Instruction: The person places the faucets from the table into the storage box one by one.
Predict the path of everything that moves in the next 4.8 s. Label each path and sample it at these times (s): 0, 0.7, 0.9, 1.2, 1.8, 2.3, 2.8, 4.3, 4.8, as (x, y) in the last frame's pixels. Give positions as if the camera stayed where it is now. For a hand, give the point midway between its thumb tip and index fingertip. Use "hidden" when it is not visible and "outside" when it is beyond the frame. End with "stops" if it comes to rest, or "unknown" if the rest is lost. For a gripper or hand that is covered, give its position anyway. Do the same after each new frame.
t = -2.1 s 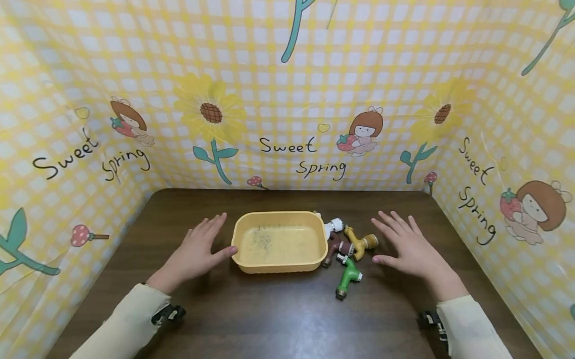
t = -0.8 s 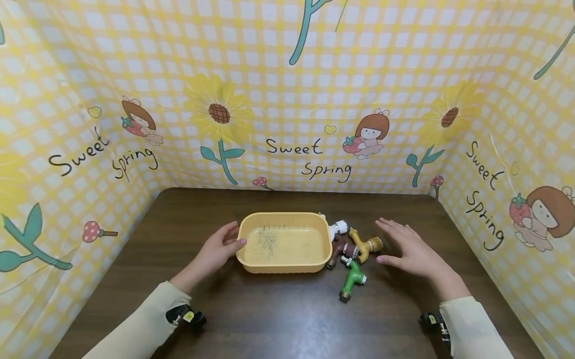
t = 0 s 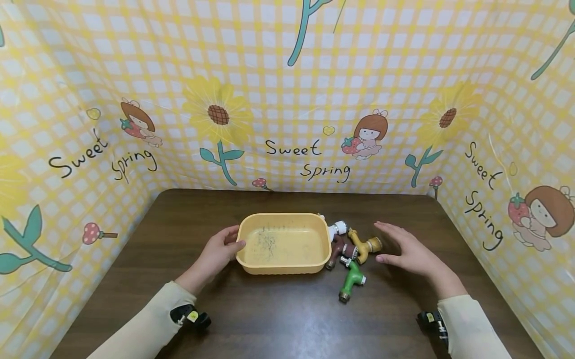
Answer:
yellow faucet: (365, 247) (365, 247) (365, 247) (365, 247) (365, 247) (364, 247) (366, 245) (361, 227) (352, 224)
right hand: (364, 239) (364, 243) (363, 242) (363, 241) (363, 243) (363, 243) (366, 242) (363, 227) (355, 225)

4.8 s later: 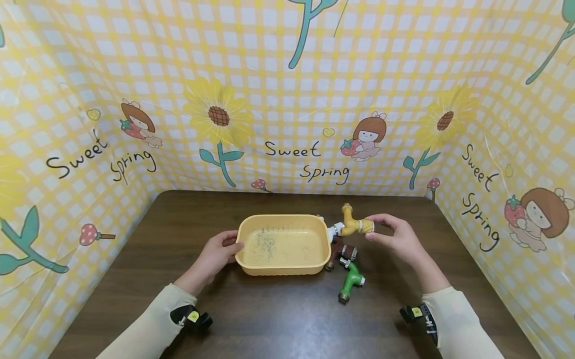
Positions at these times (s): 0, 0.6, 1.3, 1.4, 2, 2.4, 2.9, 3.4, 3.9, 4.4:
yellow faucet: (352, 225) (341, 222) (328, 223) (325, 224) (314, 223) (307, 225) (300, 226) (295, 228) (288, 230) (281, 233)
right hand: (355, 226) (345, 225) (331, 225) (329, 226) (316, 226) (310, 227) (304, 227) (300, 228) (292, 230) (286, 232)

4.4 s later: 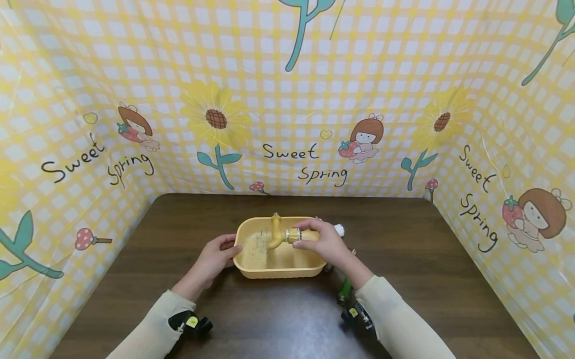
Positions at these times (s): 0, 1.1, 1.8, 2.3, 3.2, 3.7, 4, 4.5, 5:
yellow faucet: (279, 235) (266, 240) (259, 244) (257, 247) (255, 250) (255, 251) stops
right hand: (284, 235) (269, 239) (260, 244) (258, 247) (254, 251) stops

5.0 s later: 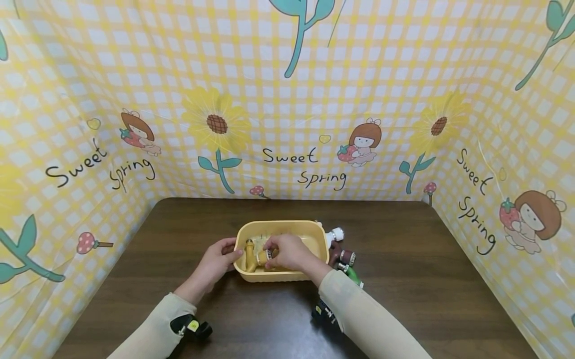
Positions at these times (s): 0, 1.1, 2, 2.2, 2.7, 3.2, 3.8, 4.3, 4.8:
right hand: (255, 257) (255, 258) (264, 253) (268, 252) (283, 250) (303, 251) (326, 253) (341, 257) (345, 263)

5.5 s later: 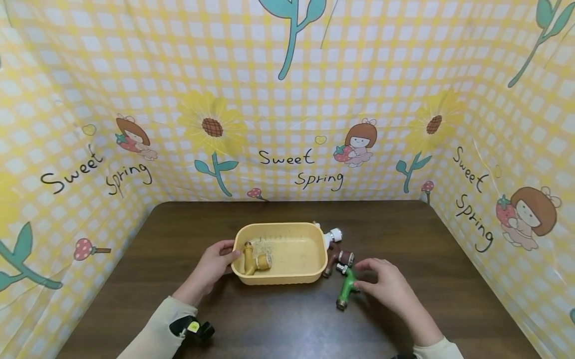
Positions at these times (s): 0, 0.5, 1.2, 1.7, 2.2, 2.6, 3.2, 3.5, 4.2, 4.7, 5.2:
green faucet: (349, 283) (349, 283) (353, 282) (351, 281) (350, 279) (348, 276) (346, 264) (340, 256) (324, 239) (315, 229) (305, 224)
right hand: (343, 273) (343, 277) (343, 281) (343, 281) (343, 279) (342, 276) (341, 265) (337, 257) (325, 240) (317, 233) (308, 225)

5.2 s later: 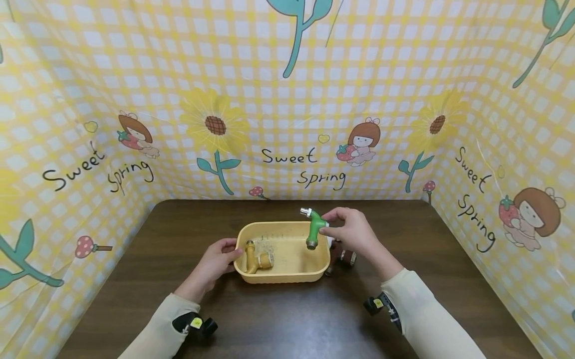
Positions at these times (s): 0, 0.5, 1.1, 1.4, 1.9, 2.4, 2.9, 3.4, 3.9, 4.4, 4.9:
green faucet: (316, 223) (307, 222) (298, 225) (293, 228) (288, 232) (286, 237) (283, 242) (280, 247) (279, 249) stops
right hand: (311, 225) (302, 222) (292, 225) (288, 229) (283, 232) (280, 237) (277, 242) (275, 246) (274, 250) stops

